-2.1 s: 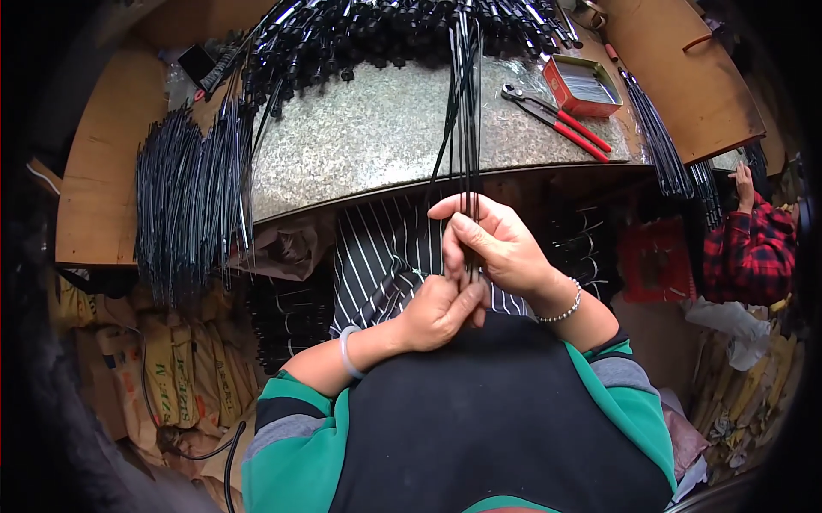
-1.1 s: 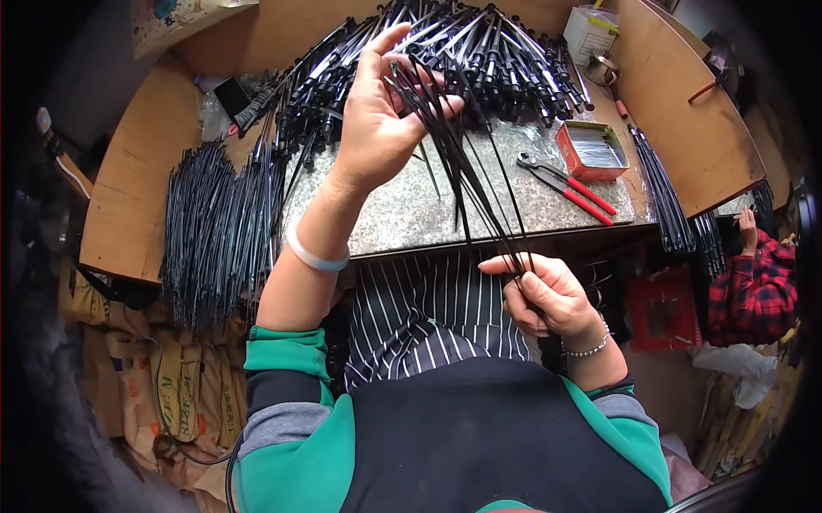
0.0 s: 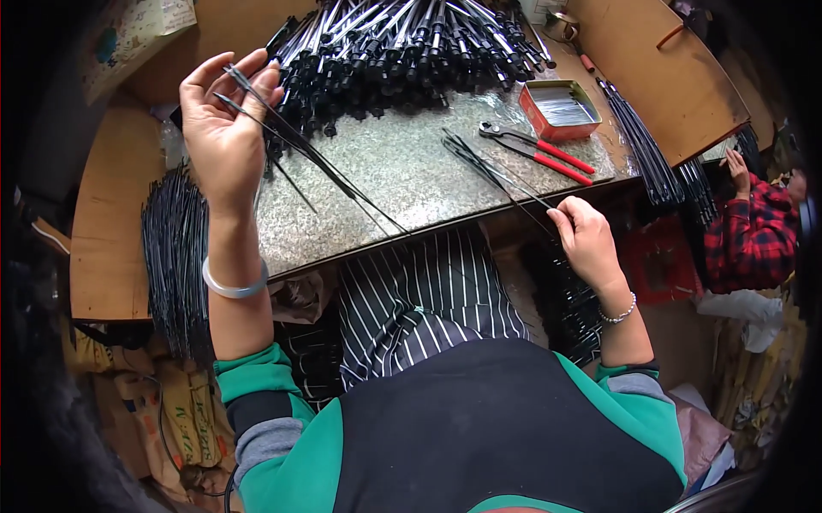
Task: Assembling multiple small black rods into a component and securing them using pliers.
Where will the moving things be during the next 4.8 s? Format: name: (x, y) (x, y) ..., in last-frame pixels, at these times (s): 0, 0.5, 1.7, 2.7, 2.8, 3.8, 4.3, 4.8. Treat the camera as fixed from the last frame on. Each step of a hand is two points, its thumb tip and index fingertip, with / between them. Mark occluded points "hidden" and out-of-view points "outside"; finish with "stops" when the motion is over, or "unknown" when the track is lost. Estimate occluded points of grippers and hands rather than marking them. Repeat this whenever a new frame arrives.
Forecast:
bundle of black umbrella ribs: (308, 151) (381, 146) (419, 149) (416, 151) (419, 155) (409, 87) (362, 150) (366, 132)
left hand: (267, 71)/(232, 54) (357, 85)/(324, 50) (366, 71)/(365, 49) (429, 117)/(334, 32) (445, 121)/(341, 21) (273, 205)/(268, 208) (377, 226)/(379, 225) (272, 294)/(256, 299)
right hand: (554, 211)/(561, 212) (529, 197)/(518, 207) (473, 207)/(437, 201) (498, 273)/(470, 254) (501, 280)/(470, 259) (469, 172)/(442, 150) (414, 219)/(396, 199) (422, 200)/(394, 187)

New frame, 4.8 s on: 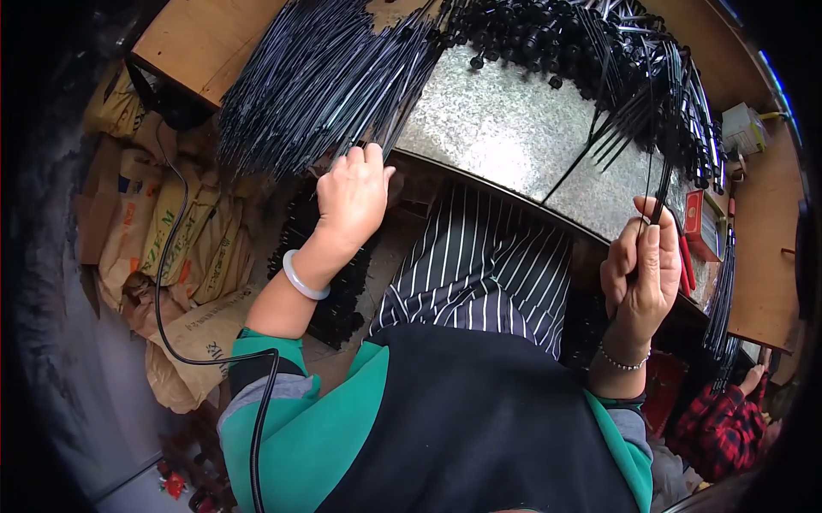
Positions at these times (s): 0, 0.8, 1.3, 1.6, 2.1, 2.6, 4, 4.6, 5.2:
bundle of black umbrella ribs: (658, 141) (679, 144) (682, 148) (681, 169) (628, 212) (620, 213) (630, 218) stops
single black umbrella rib: (405, 90) (428, 79) hidden hidden hidden hidden hidden hidden hidden
left hand: (388, 168)/(369, 161) (476, 258)/(467, 274) (581, 223)/(577, 184) (658, 67)/(667, 87) (643, 199)/(645, 198) (627, 207)/(650, 192) (624, 233)/(654, 256) (623, 228)/(653, 249) (624, 225)/(652, 247)
right hand: (654, 226)/(637, 194) (668, 222)/(655, 194) (679, 255)/(662, 223) (675, 307)/(655, 278) (603, 282)/(603, 277) (608, 199)/(611, 182) (697, 218)/(699, 213) (698, 213)/(701, 214) (665, 258)/(676, 251)

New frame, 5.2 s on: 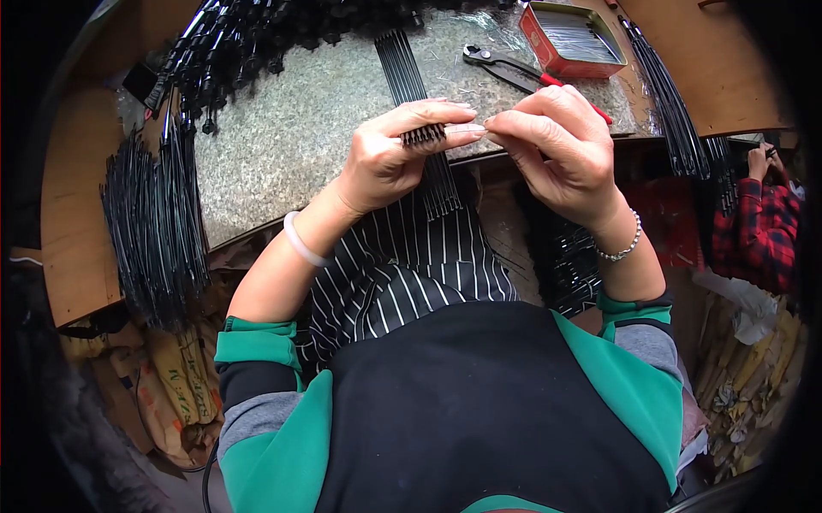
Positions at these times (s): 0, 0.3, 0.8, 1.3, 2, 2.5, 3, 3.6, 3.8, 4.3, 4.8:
thin metal wire pin: (467, 130) (463, 128) (458, 128) (460, 128) (459, 130) (457, 131) (451, 133) (444, 133) (432, 144) (422, 149) (415, 149)
thin metal wire pin: hidden hidden hidden hidden hidden hidden (453, 140) (448, 139) (439, 153) (431, 155) (423, 157)
left hand: (429, 136)/(477, 134) (425, 135)/(476, 136) (425, 145)/(475, 133) (424, 142)/(477, 132) (419, 143)/(476, 133) (420, 143)/(475, 134) (421, 145)/(474, 139) (421, 146)/(471, 138) (430, 145)/(472, 138) (437, 148)/(457, 138) (444, 156)/(456, 135)
right hand: (498, 136)/(496, 120) (495, 138)/(494, 125) (491, 137)/(485, 123) (494, 140)/(490, 125) (491, 138)/(489, 127) (490, 138)/(487, 126) (484, 141)/(481, 129) (470, 148)/(467, 129) (471, 145)/(469, 137) (452, 155)/(457, 133) (456, 152)/(455, 145)

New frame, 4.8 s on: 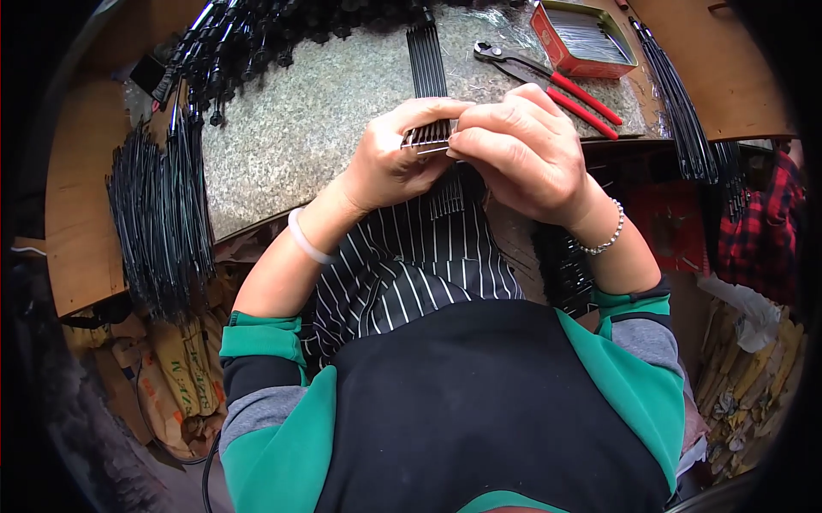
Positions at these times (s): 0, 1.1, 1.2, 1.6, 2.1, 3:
bundle of black umbrella ribs: (434, 122) (442, 160) (438, 197) (382, 242) (380, 241) (381, 253)
thin metal wire pin: (426, 144) (500, 241) (475, 294) (327, 366) (317, 363) (308, 368)
thin metal wire pin: (434, 151) (499, 134) (503, 133) (464, 136) (460, 137) (448, 148)
left hand: (454, 152)/(467, 131) (445, 193)/(490, 154) (449, 247)/(472, 188) (392, 322)/(414, 252) (383, 311)/(403, 246) (381, 332)/(409, 270)
right hand: (467, 148)/(467, 140) (523, 129)/(525, 123) (516, 135)/(519, 130) (494, 156)/(484, 140) (490, 159)/(480, 142) (480, 165)/(466, 146)

